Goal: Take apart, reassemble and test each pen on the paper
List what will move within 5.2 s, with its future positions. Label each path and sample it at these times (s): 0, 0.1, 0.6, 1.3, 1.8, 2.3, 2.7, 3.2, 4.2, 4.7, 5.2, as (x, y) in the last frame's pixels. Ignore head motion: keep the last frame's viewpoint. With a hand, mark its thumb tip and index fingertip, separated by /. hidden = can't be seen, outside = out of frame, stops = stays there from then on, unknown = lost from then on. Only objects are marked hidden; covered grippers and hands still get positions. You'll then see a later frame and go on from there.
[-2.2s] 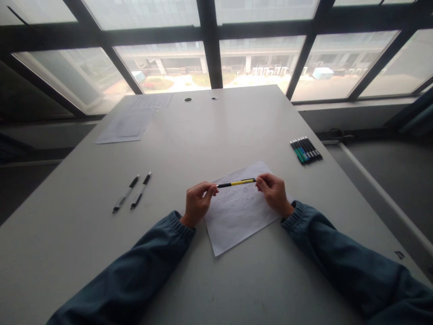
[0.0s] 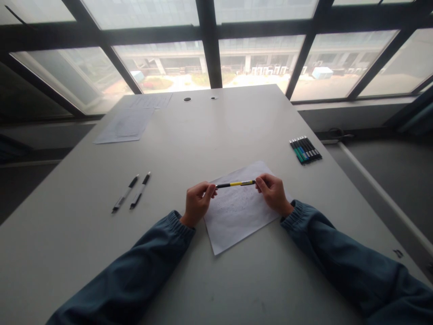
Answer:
left hand: (215, 186)/(216, 195) (215, 186)/(216, 194) (215, 186)/(216, 194) (214, 185)/(216, 195) (214, 185)/(216, 196) (212, 185)/(214, 196) (211, 186)/(214, 197) (221, 191)/(217, 178) (220, 192)/(222, 190) (220, 194)/(224, 189) (220, 190)/(221, 187)
right hand: (256, 178)/(257, 187) (256, 178)/(257, 186) (256, 178)/(257, 188) (257, 178)/(258, 190) (257, 177)/(259, 191) (257, 177)/(257, 190) (251, 184)/(249, 180) (253, 180)/(252, 184) (254, 179)/(252, 182) stops

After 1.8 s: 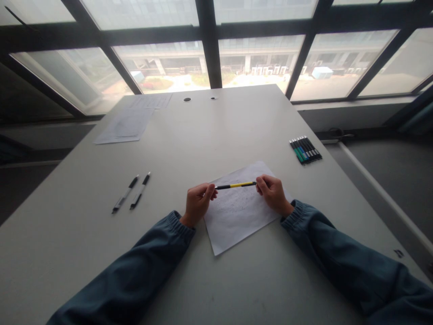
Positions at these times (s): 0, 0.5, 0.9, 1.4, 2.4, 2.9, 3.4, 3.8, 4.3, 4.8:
left hand: (214, 185)/(216, 196) (212, 185)/(214, 196) (211, 186)/(214, 198) (222, 191)/(218, 179) (220, 192)/(222, 190) (220, 194)/(224, 190) (220, 190)/(221, 187) (218, 191)/(217, 200) (220, 192)/(223, 184) (219, 191)/(224, 185)
right hand: (257, 177)/(259, 191) (257, 177)/(257, 190) (251, 184)/(249, 180) (253, 180)/(252, 184) stops

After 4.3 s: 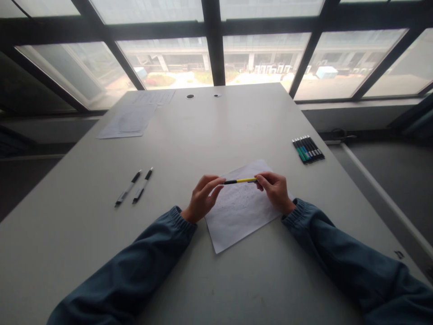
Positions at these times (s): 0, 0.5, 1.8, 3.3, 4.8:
thin pen ink refill: hidden hidden hidden (241, 202) (250, 196)
small silver pen tip cone: (223, 182) (222, 185) (226, 186) hidden (206, 207)
left hand: (222, 188)/(225, 181) (221, 188)/(227, 182) (227, 191)/(231, 183) (238, 204)/(237, 205) (204, 181)/(210, 186)
right hand: (257, 176)/(254, 178) (256, 177)/(254, 180) (259, 177)/(256, 179) (259, 178)/(257, 178) (266, 179)/(265, 185)

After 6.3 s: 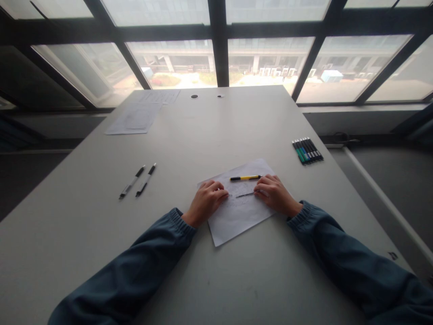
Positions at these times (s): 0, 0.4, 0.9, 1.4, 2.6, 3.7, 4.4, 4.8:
small silver pen tip cone: (205, 202) (205, 202) (205, 202) (205, 202) (205, 202) (220, 201) (230, 195) (231, 197)
left hand: (227, 195)/(228, 196) (228, 195)/(228, 196) (228, 194)/(229, 194) (229, 195)/(229, 195) (208, 202)/(208, 195) (221, 204)/(222, 203) (231, 198)/(234, 195) (233, 201)/(235, 198)

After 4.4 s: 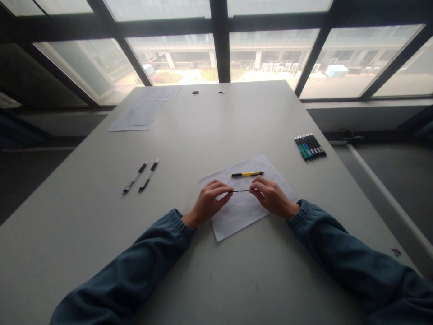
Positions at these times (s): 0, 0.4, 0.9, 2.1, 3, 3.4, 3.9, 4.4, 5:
yellow and black pen barrel: (247, 174) (247, 174) (247, 175) (256, 171) (251, 175) (247, 180) (245, 182) stops
thin pen ink refill: (242, 190) (241, 192) (241, 190) (223, 173) (227, 180) (227, 183) (227, 185) hidden hidden
small silver pen tip cone: (231, 191) (233, 193) (229, 191) (210, 178) (217, 182) (220, 184) (222, 185) stops
left hand: (232, 194)/(235, 191) (234, 197)/(237, 194) (230, 193)/(232, 193) (213, 179)/(214, 179) (218, 183)/(219, 182) (221, 185)/(223, 185) (224, 186)/(225, 186) (225, 187)/(226, 186) (228, 189)/(227, 185)
right hand: (251, 190)/(250, 193) (251, 190)/(251, 193) (257, 175)/(252, 175) (261, 173)/(258, 172) (257, 177)/(255, 177) (253, 181)/(251, 181) (250, 183)/(249, 184) stops

